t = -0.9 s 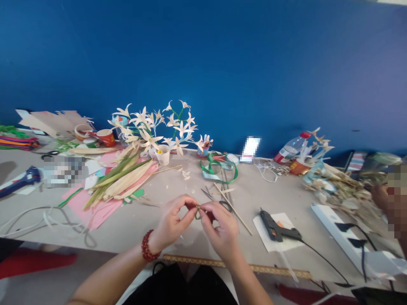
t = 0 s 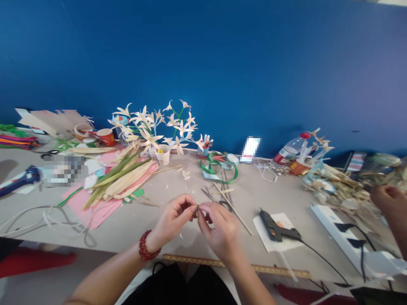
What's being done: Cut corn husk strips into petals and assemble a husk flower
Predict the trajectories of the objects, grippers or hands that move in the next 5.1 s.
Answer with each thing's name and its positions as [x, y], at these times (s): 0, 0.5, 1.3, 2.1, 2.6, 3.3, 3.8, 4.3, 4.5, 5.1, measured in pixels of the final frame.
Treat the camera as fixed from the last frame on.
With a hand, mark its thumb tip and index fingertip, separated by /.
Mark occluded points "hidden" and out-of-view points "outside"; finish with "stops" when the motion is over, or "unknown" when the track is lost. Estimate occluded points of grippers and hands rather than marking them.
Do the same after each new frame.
left hand: [197, 206]/[196, 210] [194, 209]/[196, 209] [193, 209]/[198, 206] [196, 209]/[194, 214] [194, 214]/[192, 215] [195, 215]/[194, 212] [192, 210]/[195, 205] [195, 213]/[198, 212] [195, 215]/[199, 213] [194, 217]/[198, 216]
right hand: [203, 212]/[199, 211] [205, 212]/[203, 215] [218, 206]/[217, 208] [210, 207]/[210, 211] [210, 208]/[209, 210] [214, 206]/[213, 209] [205, 214]/[203, 213] [204, 213]/[203, 218] [204, 213]/[204, 219] [205, 215]/[205, 221]

